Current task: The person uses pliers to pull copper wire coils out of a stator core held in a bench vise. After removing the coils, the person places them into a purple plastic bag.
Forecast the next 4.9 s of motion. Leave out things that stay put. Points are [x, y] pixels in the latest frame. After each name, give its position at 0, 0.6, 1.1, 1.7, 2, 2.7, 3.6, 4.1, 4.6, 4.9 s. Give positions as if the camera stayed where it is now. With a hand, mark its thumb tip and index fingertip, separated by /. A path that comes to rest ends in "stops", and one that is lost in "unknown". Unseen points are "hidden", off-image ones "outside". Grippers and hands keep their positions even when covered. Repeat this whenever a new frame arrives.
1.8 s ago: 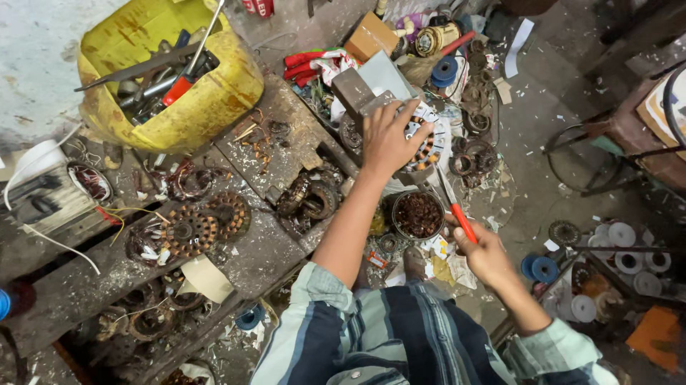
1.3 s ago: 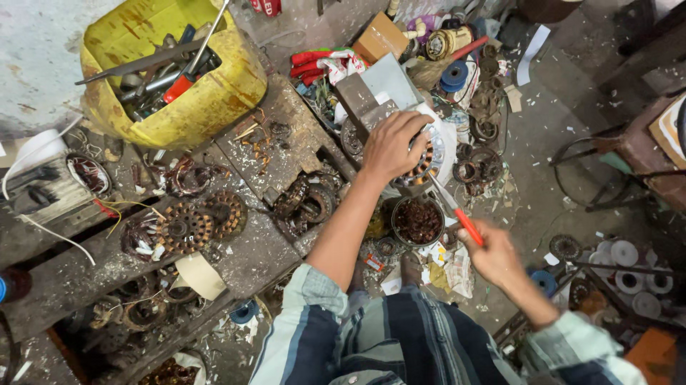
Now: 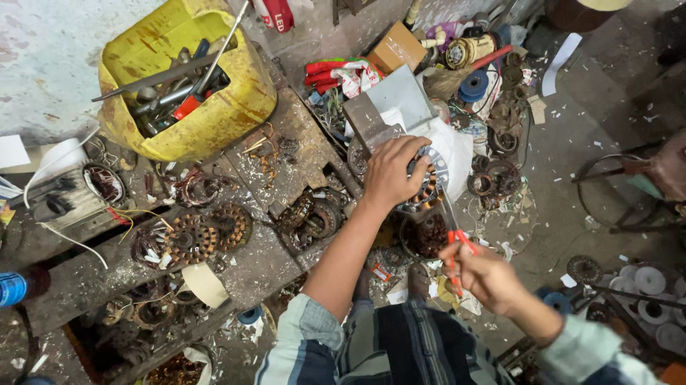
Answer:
red-handled long-nose pliers: [453, 233] [463, 220] [453, 239] [412, 245] [430, 237] [436, 256] [438, 237] [400, 286] [452, 272] [447, 264]
round steel stator core with copper coils: [415, 178] [415, 172] [415, 179] [392, 179] [398, 175] [390, 200] [409, 165] [424, 159] stops
small copper wire coil: hidden hidden hidden hidden hidden [412, 218] [418, 195] [347, 235] [262, 152] hidden
left hand: [425, 158]/[426, 142] [428, 157]/[429, 141] [426, 160]/[431, 146] [410, 162]/[416, 148] [410, 157]/[415, 141] [390, 176]/[402, 157] [404, 155]/[399, 130] [335, 220]/[345, 221] [242, 153]/[260, 142] [435, 263]/[443, 244]
right hand: [454, 255]/[448, 260] [474, 247]/[475, 224] [460, 289]/[461, 281] [400, 285]/[396, 278] [428, 264]/[421, 256] [466, 307]/[436, 287] [435, 264]/[429, 244] [414, 301]/[408, 284] [443, 293]/[437, 285] [443, 289]/[436, 280]

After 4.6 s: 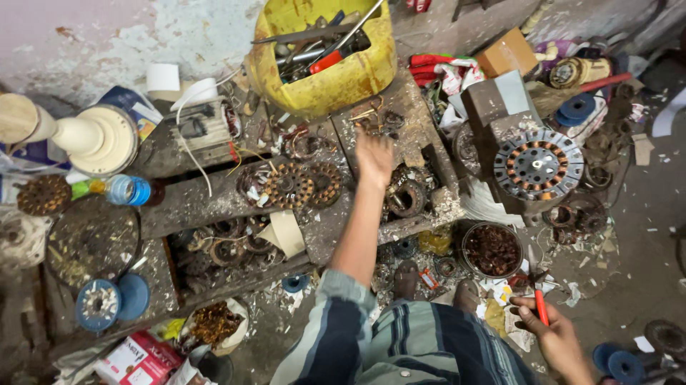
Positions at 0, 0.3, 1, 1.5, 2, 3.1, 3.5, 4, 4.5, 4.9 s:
red-handled long-nose pliers: [537, 291] [543, 277] [550, 264] [567, 235] [539, 235] [554, 231] [553, 230] [554, 213] [555, 225] [586, 206]
round steel stator core with copper coils: [538, 165] [538, 165] [532, 171] [515, 160] [501, 167] [504, 168] [505, 165] [501, 160] [504, 165] [511, 165]
left hand: [355, 125]/[369, 119] [530, 272]/[541, 256] [566, 183]/[574, 133] [563, 146]/[558, 130] [554, 148]/[550, 137] [540, 149]/[544, 131] [533, 143]/[535, 127] [530, 141]/[535, 124] [532, 142]/[533, 126] [536, 142]/[537, 126]
right hand: [524, 309]/[515, 301] [533, 302]/[524, 292] [539, 284]/[528, 270] [563, 257]/[549, 245] [527, 250]/[522, 245] [540, 252]/[535, 243] [569, 240]/[537, 243] [550, 230]/[551, 221] [568, 238]/[542, 247] [601, 234]/[599, 213]

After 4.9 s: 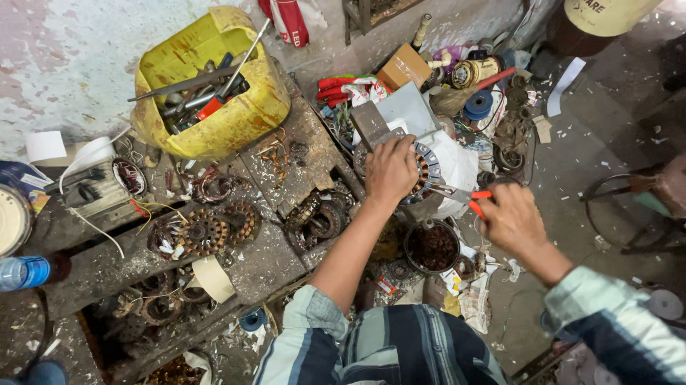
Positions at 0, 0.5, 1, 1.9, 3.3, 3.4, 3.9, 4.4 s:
red-handled long-nose pliers: [467, 198] [447, 218] [427, 241] [376, 257] [445, 239] [445, 239] [443, 235] [446, 233]
small copper wire coil: hidden hidden [416, 201] [344, 230] hidden hidden hidden hidden
left hand: [410, 150]/[410, 136] [414, 155]/[415, 143] [425, 155]/[430, 155] [340, 220]/[344, 216] [428, 161]/[431, 141] [426, 160]/[432, 142] [424, 161]/[427, 144] [427, 163]/[428, 147]
right hand: [483, 220]/[478, 202] [468, 246]/[457, 236] [432, 290]/[435, 284] [389, 286]/[375, 277] [461, 256]/[438, 259] [460, 256]/[439, 262] [441, 254]/[437, 244] [444, 261]/[444, 248]

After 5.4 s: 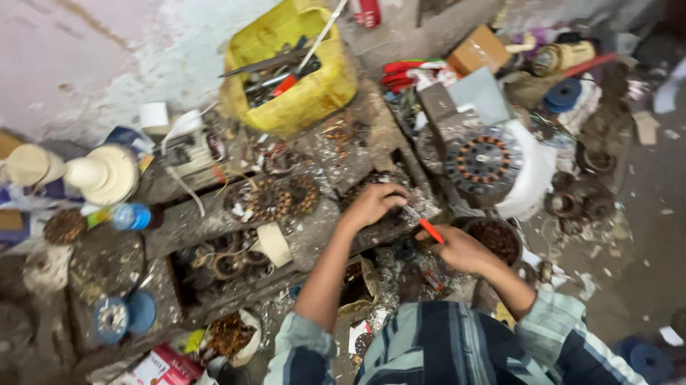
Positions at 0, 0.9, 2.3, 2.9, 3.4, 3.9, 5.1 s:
red-handled long-nose pliers: [422, 221] [501, 247] [488, 221] [437, 245] [502, 252] [524, 229] [507, 229]
round steel stator core with copper coils: [483, 161] [483, 161] [485, 158] [483, 156] [483, 156] [486, 156] [494, 171]
small copper wire coil: hidden hidden [485, 178] [405, 221] [330, 137] hidden hidden
left hand: [407, 201]/[408, 193] [508, 167]/[515, 111] [490, 141]/[496, 119] [409, 229]/[422, 213] [341, 138]/[320, 119] [496, 143]/[492, 106] [525, 140]/[510, 138]
right hand: [430, 248]/[419, 236] [499, 282]/[489, 257] [486, 241]/[475, 251] [439, 264]/[437, 254] [501, 280]/[488, 263] [527, 250]/[513, 248] [494, 247]/[490, 240]

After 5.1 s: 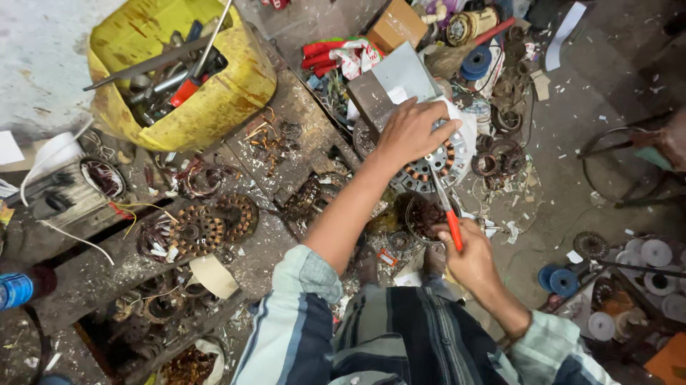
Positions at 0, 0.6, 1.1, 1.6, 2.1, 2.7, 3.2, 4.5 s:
red-handled long-nose pliers: [450, 213] [446, 219] [450, 211] [447, 199] [445, 209] [460, 194] [465, 199] [511, 246]
round steel stator core with copper coils: [431, 157] [427, 163] [430, 155] [428, 153] [427, 150] [429, 151] [426, 158] [415, 138]
small copper wire coil: hidden hidden hidden hidden hidden [433, 168] [448, 158] [259, 132]
left hand: [457, 123]/[442, 121] [445, 127]/[430, 124] [450, 116]/[433, 116] [437, 113]/[424, 112] [440, 115]/[422, 116] [436, 112]/[420, 114] [434, 116]/[419, 118] [282, 138]/[249, 125]
right hand: [441, 233]/[436, 226] [445, 247]/[436, 223] [448, 233]/[433, 229] [447, 220]/[449, 205] [444, 232]/[434, 231] [462, 220]/[469, 198] [473, 249]/[476, 238] [496, 250]/[492, 240]

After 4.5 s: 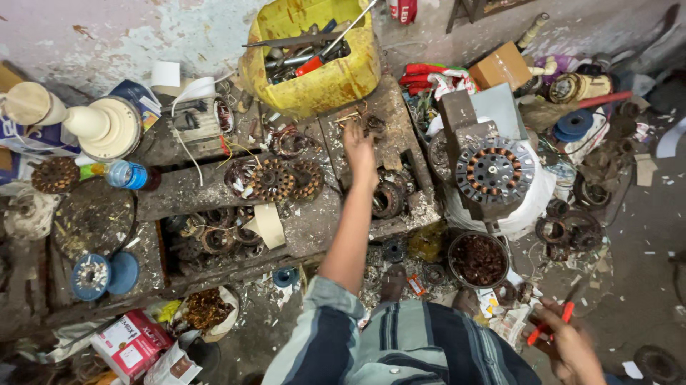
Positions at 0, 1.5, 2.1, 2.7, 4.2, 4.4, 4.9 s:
red-handled long-nose pliers: [561, 311] [536, 245] [501, 239] [495, 236] [492, 224] [504, 228] [522, 224]
round steel stator core with copper coils: [493, 170] [483, 169] [485, 182] [486, 185] [473, 183] [474, 180] [482, 184]
left hand: [372, 134]/[349, 117] [501, 169]/[495, 140] [516, 182]/[524, 151] [520, 162]/[523, 149] [505, 146]/[493, 146] [504, 142]/[491, 142] [504, 146]/[493, 148]
right hand: [542, 309]/[541, 299] [529, 270]/[520, 256] [499, 260]/[487, 255] [484, 252]/[480, 248] [484, 229]/[490, 236] [497, 240]/[504, 230] [518, 271]/[516, 260]

